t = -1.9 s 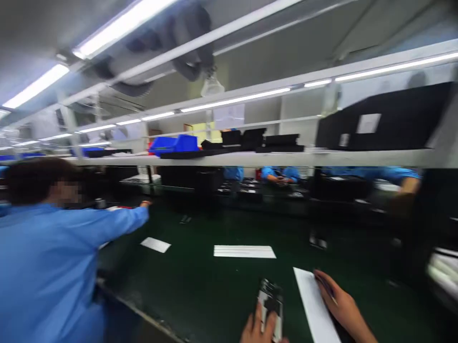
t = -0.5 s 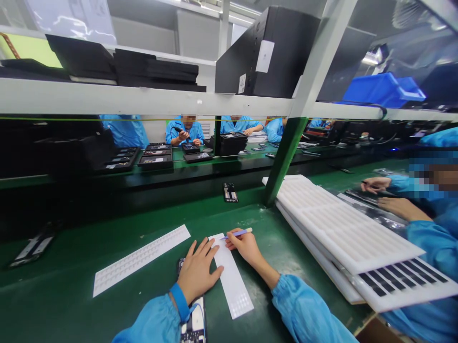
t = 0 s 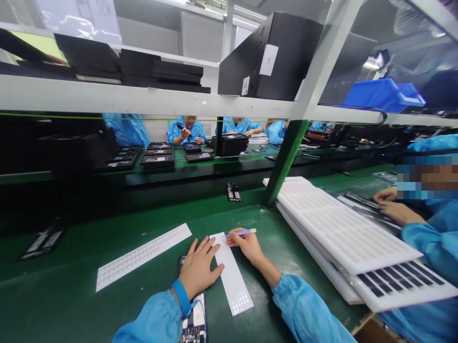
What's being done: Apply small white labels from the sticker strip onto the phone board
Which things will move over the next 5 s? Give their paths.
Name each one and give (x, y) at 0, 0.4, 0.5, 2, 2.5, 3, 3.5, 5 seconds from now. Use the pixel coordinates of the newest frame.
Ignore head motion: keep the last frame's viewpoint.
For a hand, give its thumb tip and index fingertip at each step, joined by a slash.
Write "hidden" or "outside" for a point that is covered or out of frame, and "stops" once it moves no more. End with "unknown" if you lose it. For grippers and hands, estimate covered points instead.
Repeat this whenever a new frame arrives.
purple tweezers: (242, 232) (227, 248) (211, 256) (180, 236) (179, 235) (178, 236) (217, 277) (259, 284)
open phone with exposed board: (194, 311) (194, 311) (194, 311) (194, 311) (194, 311) (194, 311) (194, 311) (192, 297)
left hand: (222, 265)/(222, 245) (178, 274)/(180, 254) (178, 289)/(178, 261) (152, 264)/(156, 254) (152, 264)/(156, 254) (152, 264)/(155, 254) (161, 293)/(168, 279) outside/(189, 332)
right hand: (230, 232)/(229, 234) (214, 246)/(215, 247) (198, 256)/(199, 258) (164, 242)/(169, 244) (163, 241)/(168, 244) (162, 242)/(167, 245) (197, 273)/(199, 274) (238, 277)/(239, 276)

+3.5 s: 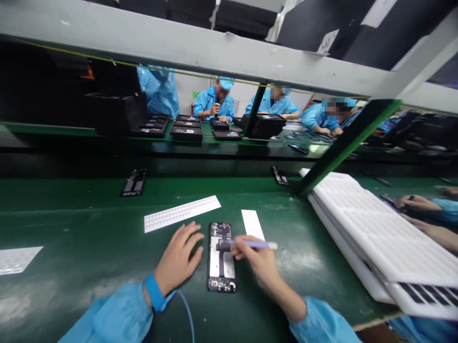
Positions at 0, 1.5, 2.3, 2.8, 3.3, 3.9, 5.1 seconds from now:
purple tweezers: (253, 245) (292, 260) (288, 246) (290, 246) (289, 247) (286, 220) (290, 222)
open phone with exposed board: (222, 257) (223, 256) (225, 258) (227, 257) (228, 256) (235, 257) (226, 177)
open phone with exposed board: (134, 182) (134, 182) (134, 182) (134, 182) (134, 182) (134, 182) (180, 168)
left hand: (198, 245)/(203, 237) (212, 295)/(222, 279) (213, 292)/(222, 289) (218, 291)/(223, 283) (214, 294)/(221, 290) (241, 287)/(238, 257) (179, 179)/(173, 173)
right hand: (236, 237)/(233, 239) (272, 249)/(269, 249) (272, 240)/(270, 241) (273, 240)/(271, 241) (273, 240)/(270, 242) (271, 216)/(268, 217) (280, 214)/(273, 216)

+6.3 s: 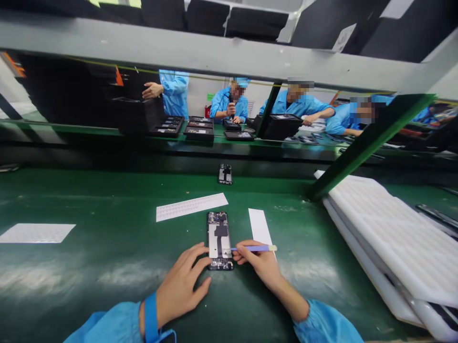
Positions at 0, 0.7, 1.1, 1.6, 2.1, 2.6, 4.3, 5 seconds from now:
purple tweezers: (253, 249) (251, 254) (251, 254) (250, 258) (250, 257) (249, 259) (292, 234) (280, 203)
left hand: (204, 275)/(212, 263) (210, 271)/(218, 263) (210, 271)/(221, 267) (210, 272)/(217, 264) (210, 272)/(219, 264) (212, 270)/(221, 266) unknown
right hand: (239, 246)/(236, 247) (235, 252)/(232, 256) (235, 250)/(232, 254) (232, 255)/(230, 259) (233, 256)/(231, 259) (231, 257)/(230, 259) (278, 225)/(265, 225) (267, 197)/(266, 202)

